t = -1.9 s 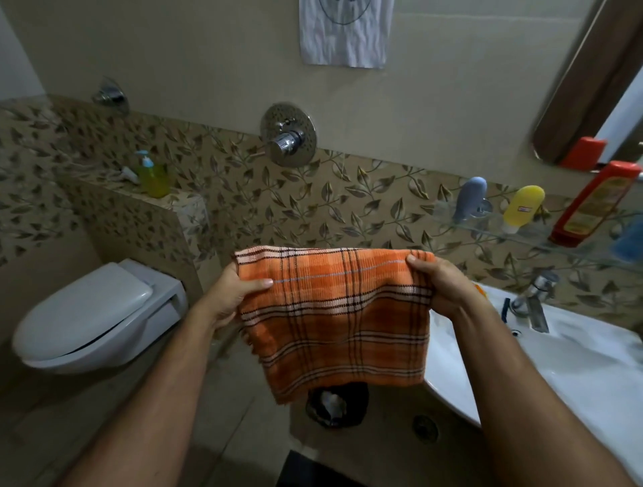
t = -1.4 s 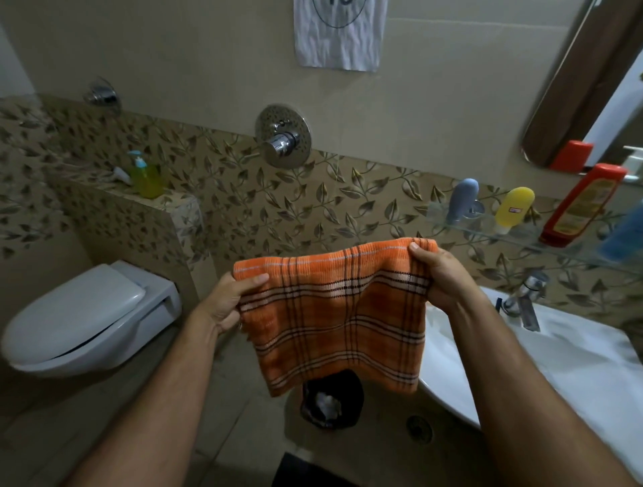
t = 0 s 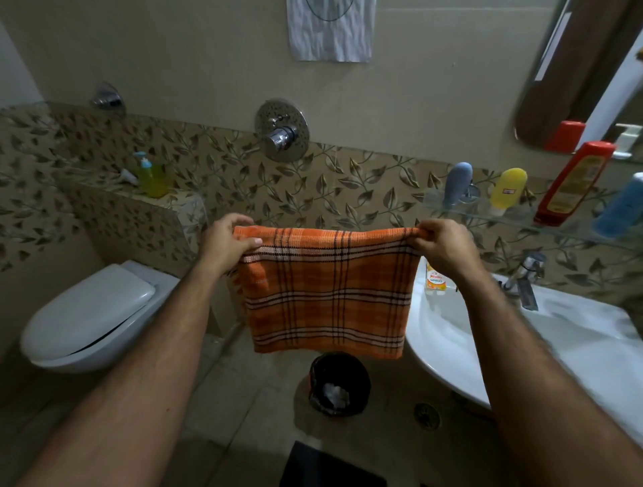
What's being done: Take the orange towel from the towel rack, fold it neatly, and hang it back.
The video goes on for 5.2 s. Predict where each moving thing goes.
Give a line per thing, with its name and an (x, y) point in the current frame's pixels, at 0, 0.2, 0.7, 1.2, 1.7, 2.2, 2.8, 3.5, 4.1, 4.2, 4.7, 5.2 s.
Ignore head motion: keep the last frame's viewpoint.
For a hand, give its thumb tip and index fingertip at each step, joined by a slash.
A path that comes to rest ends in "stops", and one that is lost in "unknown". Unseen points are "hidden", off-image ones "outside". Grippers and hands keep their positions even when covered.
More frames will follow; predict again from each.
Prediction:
orange plaid towel: (329, 289) (336, 280) (361, 283) (375, 285) (345, 273) (340, 287) (367, 260) (361, 267) (333, 278) (333, 280) (331, 271) (330, 250)
left hand: (260, 243)/(251, 222) (258, 234)/(254, 237) (264, 247)/(260, 258) (358, 238)/(353, 216) (335, 220)/(340, 210) (286, 243)/(295, 263) (248, 252)/(305, 249) (315, 264)/(319, 257) (289, 232)/(293, 235) (286, 232)/(287, 235) (275, 238)/(275, 230) (256, 230)/(250, 223)
right hand: (410, 240)/(413, 243) (415, 221)/(414, 228) (401, 174)/(394, 182) (380, 175)/(374, 183) (374, 260)/(357, 245) (354, 219)/(343, 216) (416, 193)/(400, 195) (414, 208)/(407, 210) (406, 272)/(420, 237) (406, 261)/(422, 231) (404, 252)/(411, 219) (411, 220)/(416, 219)

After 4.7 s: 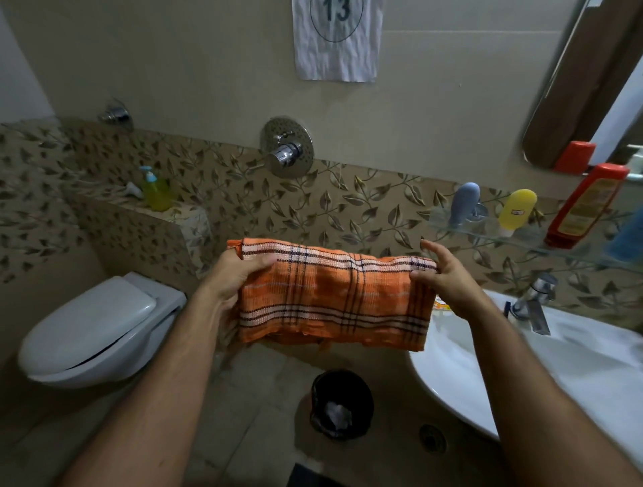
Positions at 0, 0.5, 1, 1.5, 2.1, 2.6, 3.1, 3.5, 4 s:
orange plaid towel: (335, 295) (334, 274) (360, 279) (367, 305) (352, 318) (348, 321) (347, 327) (329, 318) (351, 317)
left hand: (277, 261)/(278, 252) (258, 252)/(252, 245) (284, 282)/(277, 275) (379, 279)/(372, 246) (348, 280)/(358, 277) (324, 276)/(339, 280) (366, 289)/(353, 271) (308, 252)/(313, 263) (327, 245)/(332, 254)
right hand: (410, 276)/(417, 242) (418, 244)/(423, 243) (385, 192)/(394, 199) (375, 229)/(386, 226) (366, 224)/(376, 228) (342, 263)/(349, 247) (351, 253)/(359, 250) (364, 257)/(377, 249) (362, 241)/(371, 233)

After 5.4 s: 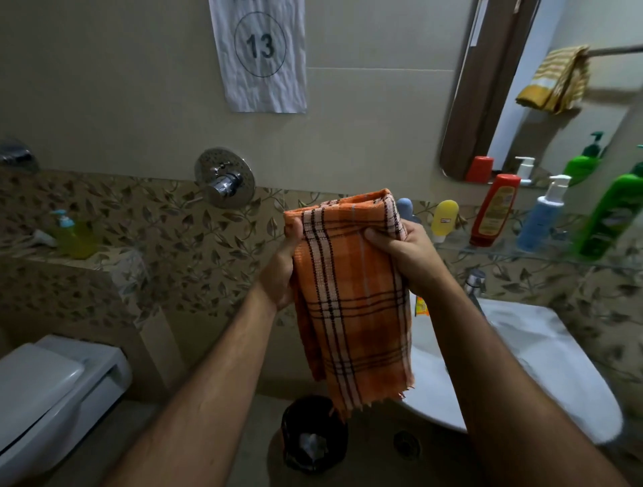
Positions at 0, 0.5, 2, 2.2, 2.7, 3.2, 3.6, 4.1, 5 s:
orange plaid towel: (354, 299) (426, 269) outside outside outside outside outside outside outside
left hand: (304, 218)/(336, 225) (415, 216)/(414, 208) outside outside outside outside outside outside outside
right hand: (364, 232)/(360, 225) (461, 199)/(460, 185) outside outside outside outside outside outside outside

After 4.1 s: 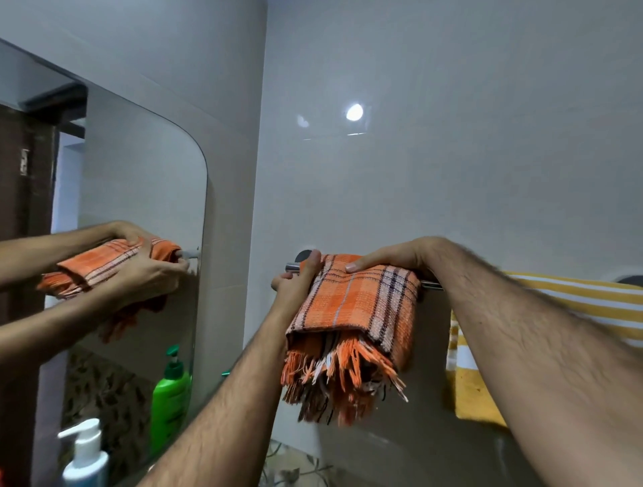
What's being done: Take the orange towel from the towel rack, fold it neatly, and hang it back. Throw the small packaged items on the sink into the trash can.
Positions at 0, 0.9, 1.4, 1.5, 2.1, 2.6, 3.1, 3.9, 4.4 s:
left hand: (319, 252)/(303, 271) (350, 334)/(335, 289) (334, 342)/(309, 292) (328, 368)/(308, 315) outside unknown
right hand: (344, 278)/(368, 298) (376, 319)/(394, 301) (368, 352)/(393, 301) (360, 376)/(372, 325) outside outside unknown

